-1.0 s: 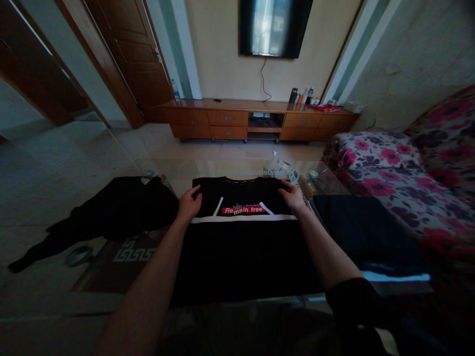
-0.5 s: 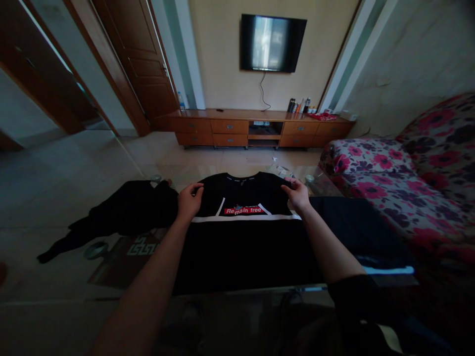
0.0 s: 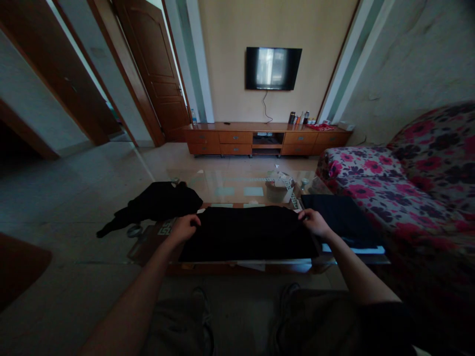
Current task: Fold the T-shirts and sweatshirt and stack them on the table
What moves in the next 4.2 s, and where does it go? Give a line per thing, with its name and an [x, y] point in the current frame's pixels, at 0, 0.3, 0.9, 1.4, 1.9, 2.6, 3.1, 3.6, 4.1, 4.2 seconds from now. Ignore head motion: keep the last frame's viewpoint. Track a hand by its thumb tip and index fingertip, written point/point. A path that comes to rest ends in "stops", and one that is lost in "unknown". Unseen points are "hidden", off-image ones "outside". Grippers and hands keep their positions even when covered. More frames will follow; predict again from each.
left hand: [194, 230]/[199, 226] [209, 247]/[216, 237] [215, 251]/[221, 250] [207, 217]/[203, 214] [205, 211]/[205, 214] [217, 220]/[217, 210] [232, 229]/[232, 217] [236, 222]/[233, 212] [243, 224]/[244, 213] [244, 225]/[244, 212]
right hand: [303, 223]/[299, 220] [291, 249]/[284, 234] [280, 251]/[279, 250] [287, 211]/[290, 207] [289, 215]/[285, 209] [285, 217]/[294, 211] [288, 225]/[295, 215] [261, 217]/[268, 210] [242, 220]/[242, 210] [242, 221]/[244, 211]

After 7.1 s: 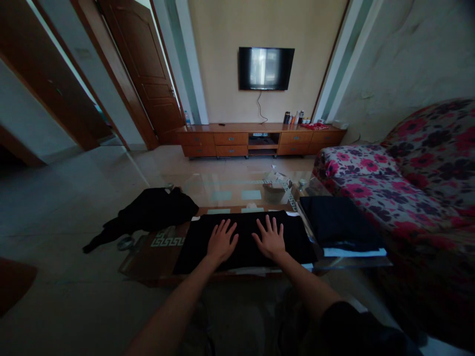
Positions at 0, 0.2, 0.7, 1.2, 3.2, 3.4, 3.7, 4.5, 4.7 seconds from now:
black sweatshirt with white stripe and red print: [245, 240] [245, 240] [244, 240] [245, 241] [252, 232] [252, 234] [250, 238] stops
left hand: [237, 235]/[237, 225] [228, 233]/[223, 220] [208, 234]/[195, 224] [196, 238]/[187, 237] unknown
right hand: [253, 235]/[259, 221] [260, 232]/[264, 220] [280, 231]/[288, 219] [263, 244]/[269, 237] [263, 222]/[262, 215] [273, 224]/[272, 219] [275, 233]/[276, 232] [275, 231]/[281, 226] [273, 229]/[280, 223]

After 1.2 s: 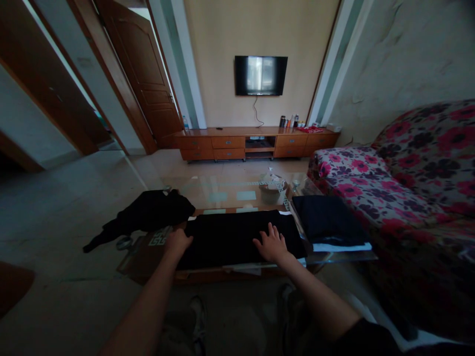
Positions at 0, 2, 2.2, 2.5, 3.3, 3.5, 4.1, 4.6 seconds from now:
black sweatshirt with white stripe and red print: [239, 238] [243, 228] [245, 231] [244, 235] [241, 236] [242, 236] [242, 238] [247, 237]
right hand: [255, 240]/[261, 234] [253, 218]/[253, 212] [264, 221]/[263, 216] [266, 230]/[267, 228] [267, 228]/[273, 223] [265, 226]/[272, 221] [257, 223]/[259, 222] [265, 225]/[263, 215]

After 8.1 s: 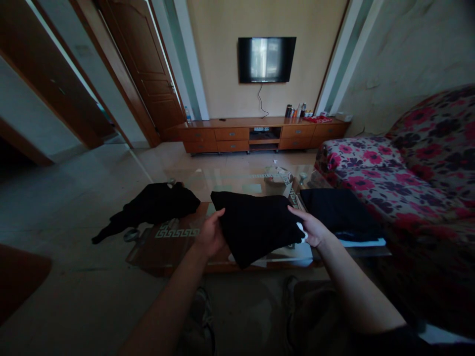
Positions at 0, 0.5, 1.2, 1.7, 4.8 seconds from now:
black sweatshirt with white stripe and red print: [257, 225] [260, 231] [254, 225] [258, 216] [342, 212]
left hand: [226, 210]/[235, 205] [224, 209]/[227, 209] [208, 203]/[225, 202] [215, 205]/[237, 205] [245, 232]/[255, 232]
right hand: [286, 210]/[280, 212] [288, 218]/[283, 217] [287, 215]/[281, 214] [285, 210]/[281, 208] [374, 221]/[376, 215]

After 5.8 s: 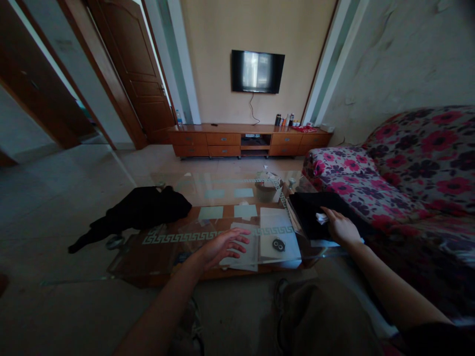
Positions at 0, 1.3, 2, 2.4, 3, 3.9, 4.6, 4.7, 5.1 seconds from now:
black T-shirt with small white and pink logo: [142, 210] [142, 210] [142, 210] [154, 208] [205, 227] [223, 244] [227, 251] [227, 254] [229, 250]
left hand: [240, 233]/[249, 235] [227, 225]/[228, 224] [183, 229]/[183, 220] [200, 217]/[204, 211] [232, 233]/[233, 222] [246, 231]/[246, 232] unknown
right hand: [332, 224]/[322, 208] [282, 238]/[289, 223] [253, 245]/[254, 233] [249, 244]/[249, 232] [257, 237]/[251, 231] [256, 232]/[257, 227] [253, 273]/[251, 273] [253, 277]/[250, 281] [243, 283]/[234, 265]

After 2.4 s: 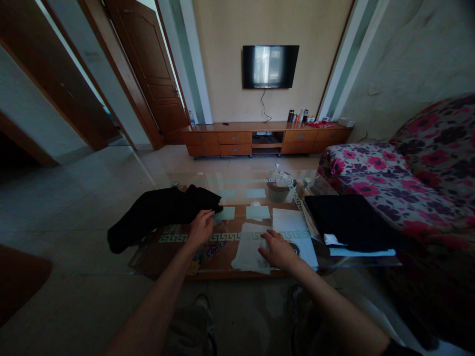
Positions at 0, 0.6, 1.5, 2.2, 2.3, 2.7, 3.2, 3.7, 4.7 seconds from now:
black T-shirt with small white and pink logo: [167, 211] [217, 234] [236, 256] [240, 263] [240, 266] [243, 262] [262, 286] [257, 305] hidden
left hand: [212, 218]/[215, 212] [245, 238]/[245, 226] [259, 237]/[258, 237] unknown
right hand: [262, 250]/[262, 236] [271, 242]/[264, 236] [270, 238]/[271, 232] [267, 283]/[265, 283] [267, 288]/[264, 292] [257, 294]/[246, 272] [286, 239]/[284, 213] [277, 264]/[269, 223] outside

